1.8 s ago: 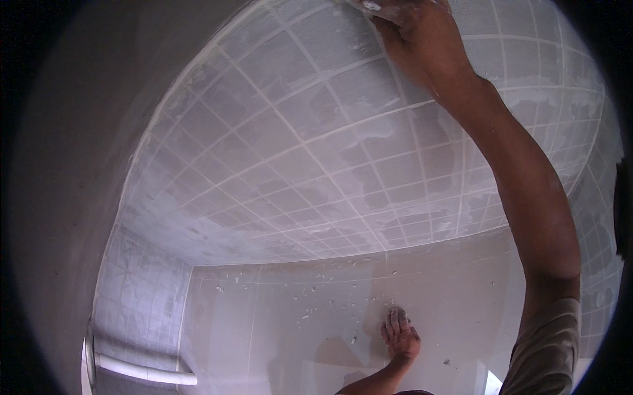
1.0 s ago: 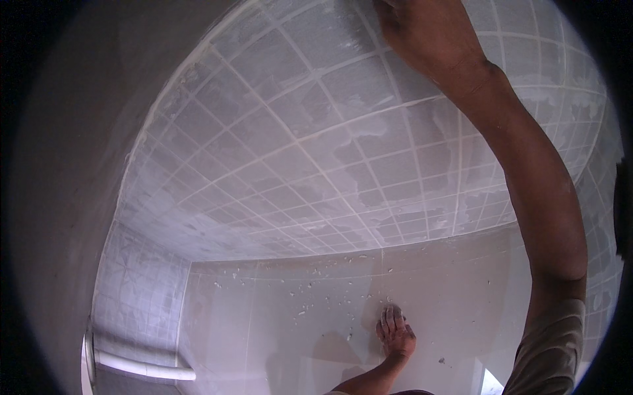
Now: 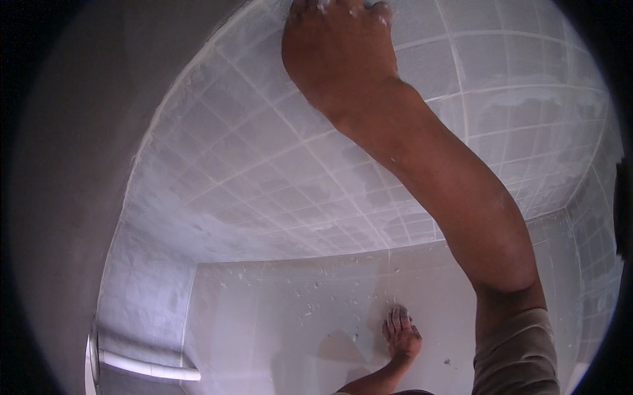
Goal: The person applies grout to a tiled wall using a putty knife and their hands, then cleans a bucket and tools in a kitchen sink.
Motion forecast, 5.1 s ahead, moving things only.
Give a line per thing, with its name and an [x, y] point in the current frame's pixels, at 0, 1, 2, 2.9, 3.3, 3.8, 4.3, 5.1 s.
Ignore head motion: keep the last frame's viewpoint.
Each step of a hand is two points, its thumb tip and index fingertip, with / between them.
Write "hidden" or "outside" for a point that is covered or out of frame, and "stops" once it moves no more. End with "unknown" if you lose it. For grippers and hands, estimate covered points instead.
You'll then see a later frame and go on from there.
blue-green sponge: hidden hidden hidden hidden [73, 306] [73, 306] [73, 306] [67, 321]
right hand: [314, 23]/outside [516, 336]/[517, 330] [510, 380]/[524, 356] outside unknown

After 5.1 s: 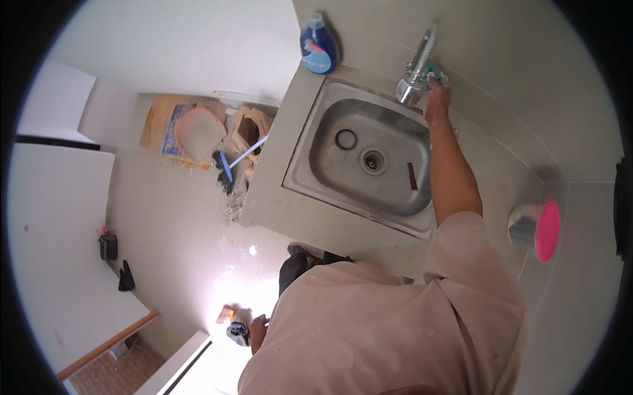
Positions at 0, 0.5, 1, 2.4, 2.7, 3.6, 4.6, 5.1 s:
blue-green sponge: [433, 72] [370, 133] [378, 121] hidden hidden hidden hidden hidden
left hand: [261, 316]/[262, 315] [258, 306]/[260, 305] [270, 314]/[273, 314] [261, 308]/[265, 308] [269, 304]/[274, 307] [263, 303]/[266, 303] [265, 305]/[268, 305] [296, 303]/[298, 304]
right hand: [431, 74]/[431, 70] [376, 124]/[371, 125] [383, 107]/[381, 106] [389, 112]/[388, 112] [391, 109]/[388, 108] [404, 99]/[400, 96] [395, 109]/[393, 111] [394, 94]/[394, 92]

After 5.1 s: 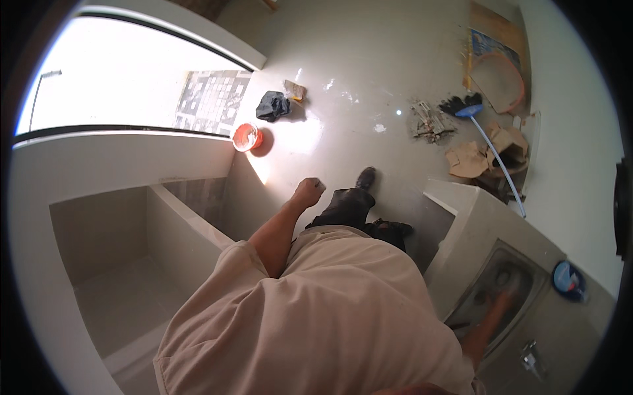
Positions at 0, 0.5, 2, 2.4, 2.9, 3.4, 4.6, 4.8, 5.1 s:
blue-green sponge: hidden hidden [364, 146] [420, 205] [448, 332] [452, 320] [461, 305] [462, 302] [461, 284]
orange plastic bucket: [247, 137] [247, 137] [255, 148] [343, 118] [497, 261] [501, 264] [485, 278] stops
green-handled putty knife: hidden hidden [500, 260] [500, 260] [500, 260] [500, 260] [484, 304] [485, 303] [482, 286]
left hand: [322, 187]/[320, 189] [298, 177]/[298, 179] [252, 167]/[257, 168] [307, 121]/[314, 125] [485, 216]/[474, 216] [488, 219]/[483, 223] [494, 250]/[486, 245] [489, 261]/[486, 253] [473, 276]/[467, 275]
right hand: [510, 293]/[511, 291] [544, 299]/[547, 302] [361, 145]/[364, 142] [414, 195]/[416, 196] [467, 328]/[464, 324] [467, 308]/[471, 314] [474, 298]/[475, 293] [477, 294]/[479, 289] [470, 288]/[476, 288]

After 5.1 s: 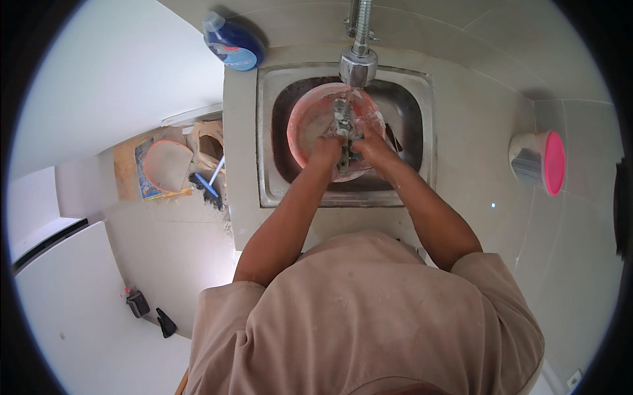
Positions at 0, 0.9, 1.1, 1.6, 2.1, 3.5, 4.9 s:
blue-green sponge: [354, 153] [344, 110] [339, 124] [339, 115] [351, 114] [347, 131] [339, 112]
green-handled putty knife: [343, 131] [334, 139] [330, 146] [327, 147] [332, 139] [334, 135] [327, 120]
left hand: [342, 135]/[345, 139] [334, 152]/[336, 158] [331, 149]/[336, 152] [321, 142]/[332, 137] [327, 133]/[336, 127] [326, 128]/[337, 125] [343, 114]/[353, 111]
right hand: [353, 144]/[352, 124] [349, 117]/[343, 107] [346, 127]/[340, 116] [340, 120]/[340, 111] [355, 109]/[354, 100] [347, 132]/[341, 123] [342, 118]/[339, 111]

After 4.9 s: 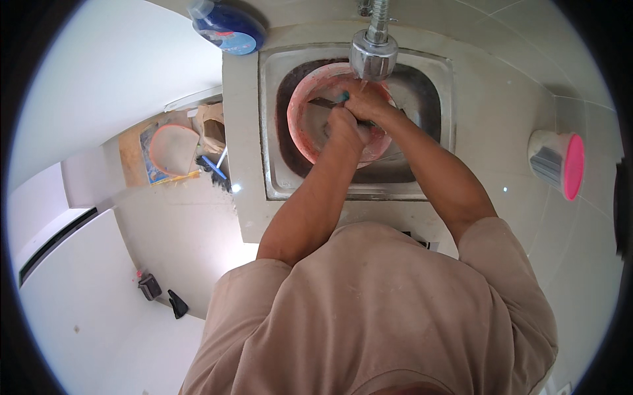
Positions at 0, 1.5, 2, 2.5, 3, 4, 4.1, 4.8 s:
blue-green sponge: [344, 97] [490, 116] [431, 133] [340, 125] [357, 84] [340, 125] [342, 126] [359, 97]
green-handled putty knife: [330, 106] [462, 96] stops
pink rectangular grout spreader: hidden [347, 129] [350, 114] [334, 118] [344, 111] [332, 108] [333, 108] [348, 127]
left hand: [348, 99]/[359, 95] [313, 146]/[294, 136] [348, 114]/[338, 110] [322, 95]/[341, 90] [335, 98]/[341, 92] [325, 98]/[337, 97] [324, 99]/[335, 98] [343, 99]/[353, 95]
right hand: [347, 103]/[344, 95] [491, 117]/[494, 118] [443, 126]/[440, 118] [341, 125]/[337, 114] [354, 94]/[352, 82] [349, 141]/[348, 133] [350, 141]/[348, 133] [361, 100]/[356, 90]

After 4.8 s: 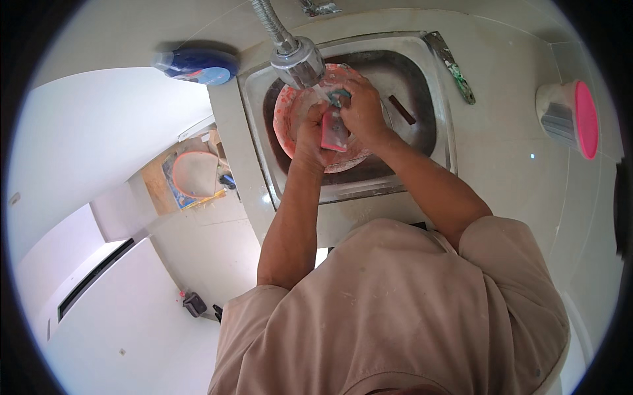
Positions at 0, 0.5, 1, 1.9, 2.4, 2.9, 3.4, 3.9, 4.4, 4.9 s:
blue-green sponge: [338, 97] [334, 91] [336, 134] [333, 95] [338, 111] [333, 113] [345, 117] [333, 106] [304, 126] [322, 138]
pink rectangular grout spreader: [334, 129] [321, 124] [313, 114] [335, 135] [296, 126] [278, 113] [272, 53] [266, 68] stops
left hand: [323, 103]/[334, 95] [304, 107]/[315, 99] [296, 103]/[308, 95] [323, 107]/[331, 103] [275, 105]/[282, 101] [265, 104]/[268, 92] [276, 60]/[255, 42] [297, 152]/[281, 142] [309, 160]/[299, 142] [310, 158]/[296, 141]
right hand: [342, 99]/[334, 90] [329, 97]/[326, 84] [343, 136]/[329, 128] [332, 93]/[321, 84] [332, 107]/[326, 102] [328, 114]/[328, 112] [341, 118]/[337, 106] [334, 99]/[333, 91] [305, 127]/[299, 120] [324, 141]/[323, 136]

